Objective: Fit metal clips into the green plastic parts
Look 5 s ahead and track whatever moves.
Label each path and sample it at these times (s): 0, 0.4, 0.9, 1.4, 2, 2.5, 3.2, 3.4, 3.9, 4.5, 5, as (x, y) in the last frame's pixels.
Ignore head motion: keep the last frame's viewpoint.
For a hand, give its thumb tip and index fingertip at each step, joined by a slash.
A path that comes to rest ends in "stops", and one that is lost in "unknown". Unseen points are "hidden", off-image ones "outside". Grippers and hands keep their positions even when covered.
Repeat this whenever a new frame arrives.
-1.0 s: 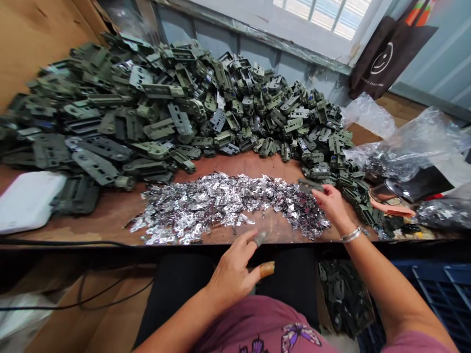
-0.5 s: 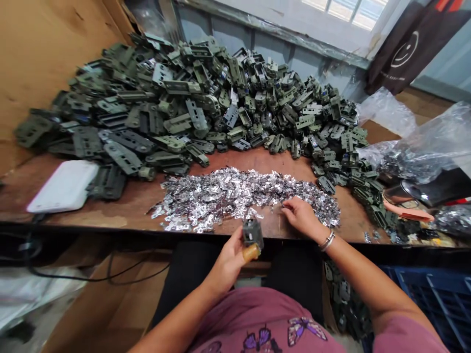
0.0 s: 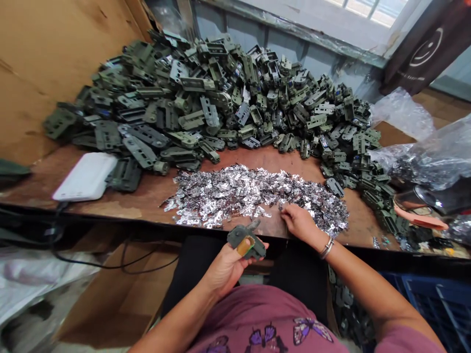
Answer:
green plastic part: (246, 240) (247, 242) (253, 245) (261, 254) (256, 261) (254, 258) (245, 257) (240, 258) (245, 260) (248, 249) (248, 257)
small metal clip: hidden hidden (283, 221) (275, 245) hidden hidden hidden hidden hidden hidden hidden
small metal clip: hidden hidden hidden hidden hidden hidden hidden hidden (270, 214) (254, 243) hidden
left hand: (252, 240)/(256, 240) (258, 247)/(258, 248) (268, 254)/(264, 250) (273, 265)/(269, 243) (267, 272)/(264, 257) (265, 267)/(260, 251) (253, 254)/(258, 240) (248, 248)/(250, 242) (255, 245)/(255, 242) (257, 258)/(254, 248) (259, 265)/(251, 257)
right hand: (283, 214)/(281, 214) (286, 217)/(282, 220) (288, 224)/(288, 226) (280, 249)/(276, 252) (277, 261)/(267, 265) (273, 248)/(273, 245) (267, 225)/(264, 224) (271, 214)/(273, 217) (272, 217)/(274, 221) (258, 247)/(252, 248) (264, 255)/(255, 246)

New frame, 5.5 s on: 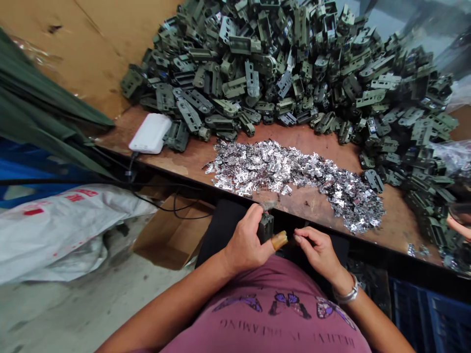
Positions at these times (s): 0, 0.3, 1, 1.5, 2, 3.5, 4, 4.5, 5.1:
green plastic part: (266, 227) (266, 228) (279, 235) (279, 233) hidden hidden hidden hidden hidden
green plastic part: (374, 180) (374, 180) (374, 179) (344, 188) (320, 197) (285, 218) (286, 219) (287, 231) (283, 233)
small metal clip: hidden hidden hidden hidden hidden (311, 206) (307, 206) (301, 227) hidden
left hand: (283, 234)/(275, 220) (281, 236)/(278, 227) (287, 227)/(285, 225) (290, 243)/(290, 223) (279, 228)/(274, 237) (294, 227)/(287, 218) (295, 228)/(285, 220) (293, 241)/(292, 222) (289, 245)/(289, 229)
right hand: (297, 238)/(292, 237) (297, 238)/(292, 238) (376, 185)/(378, 186) (351, 197)/(353, 200) (323, 208)/(325, 211) (316, 208)/(314, 210) (310, 210)/(312, 214) (304, 229)/(302, 236) (300, 237)/(293, 238)

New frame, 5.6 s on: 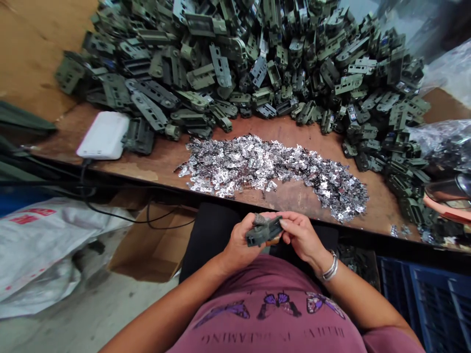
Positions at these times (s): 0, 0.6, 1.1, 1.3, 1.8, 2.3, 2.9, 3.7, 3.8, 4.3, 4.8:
green plastic part: (264, 230) (249, 231) (246, 231) (252, 232) (259, 224) (258, 223) (256, 226) (252, 228) (258, 228) hidden hidden
green plastic part: hidden hidden hidden hidden hidden hidden hidden hidden hidden (364, 158) (296, 219)
small metal clip: hidden hidden (282, 194) (278, 194) (264, 217) (265, 220) hidden hidden hidden hidden hidden
left hand: (274, 237)/(271, 221) (259, 223)/(262, 216) (256, 218)/(255, 219) (261, 216)/(261, 218) (271, 232)/(268, 219) (268, 234)/(264, 223) (264, 230)/(256, 239) (256, 232)/(254, 241) (260, 230)/(256, 241) (278, 227)/(275, 224) (293, 220)/(295, 213)
right hand: (280, 222)/(275, 218) (274, 195)/(273, 196) (290, 196)/(288, 197) (282, 194)/(285, 196) (268, 220)/(268, 222) (268, 223)/(261, 223) (283, 227)/(276, 218) (292, 229)/(286, 228) (312, 211)/(306, 208) (365, 164)/(371, 159) (304, 206)/(304, 216)

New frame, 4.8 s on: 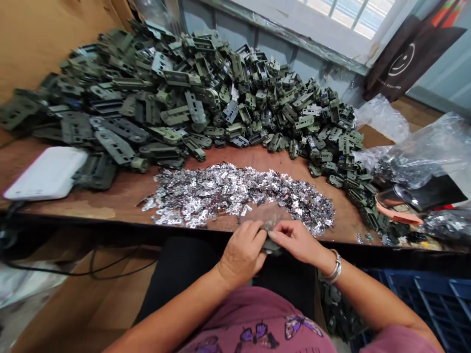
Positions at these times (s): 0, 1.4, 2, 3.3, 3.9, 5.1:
green plastic part: (269, 240) (244, 247) (242, 260) (235, 262) (237, 264) (235, 267)
small metal clip: hidden (259, 238) (255, 254) (248, 255) stops
left hand: (267, 242)/(268, 235) (254, 254)/(246, 243) (251, 271)/(250, 253) (244, 274)/(243, 258) (244, 276)/(240, 267) (241, 278)/(240, 267)
right hand: (275, 226)/(277, 236) (262, 240)/(263, 245) (264, 260)/(252, 262) (256, 261)/(247, 253) (255, 263)/(245, 256) (256, 265)/(244, 251)

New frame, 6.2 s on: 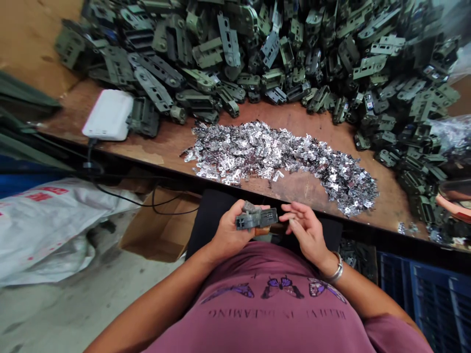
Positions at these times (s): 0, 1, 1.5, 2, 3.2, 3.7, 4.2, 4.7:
green plastic part: (256, 218) (243, 219) (252, 220) (261, 215) (257, 215) (248, 226) (259, 216) hidden
small metal clip: hidden hidden (285, 183) (266, 207) hidden hidden hidden hidden
left hand: (266, 227)/(260, 215) (252, 210)/(254, 205) (263, 207)/(261, 206) (269, 221)/(270, 209) (265, 218)/(257, 229) (252, 209)/(258, 209) (271, 218)/(262, 227) (279, 212)/(273, 213)
right hand: (289, 223)/(287, 207) (271, 183)/(274, 185) (290, 184)/(291, 186) (270, 210)/(267, 211) (287, 221)/(281, 214) (289, 224)/(283, 222) (333, 195)/(328, 192) (357, 147)/(365, 150)

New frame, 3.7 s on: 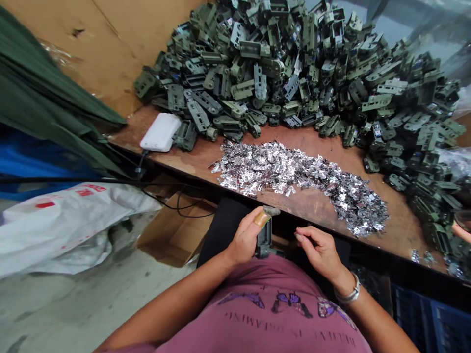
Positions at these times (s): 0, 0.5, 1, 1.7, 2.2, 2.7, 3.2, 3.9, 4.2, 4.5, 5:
green plastic part: (264, 233) (273, 227) hidden hidden hidden hidden hidden hidden hidden hidden hidden
green plastic part: (372, 165) (372, 165) (373, 163) (306, 205) (281, 216) (290, 216) (296, 215) (289, 228) (287, 222) (286, 225) (272, 224)
small metal clip: hidden hidden hidden hidden (309, 196) (315, 207) (310, 212) (299, 225) hidden hidden hidden
left hand: (269, 218)/(273, 219) (283, 229)/(275, 237) (289, 225)/(283, 226) (309, 215)/(303, 210) (293, 225)/(284, 221) (299, 225)/(291, 218) (304, 226)/(296, 216) (296, 240)/(294, 226) (296, 235)/(291, 220) (293, 244)/(291, 222) (282, 216)/(283, 215)
right hand: (300, 237)/(294, 234) (342, 213)/(337, 209) (366, 169)/(375, 173) (324, 195)/(320, 196) (312, 201)/(315, 203) (318, 210)/(315, 210) (314, 215)/(311, 217) (304, 233)/(295, 229) (310, 226)/(307, 214) (300, 223)/(294, 214) (296, 191)/(291, 191)

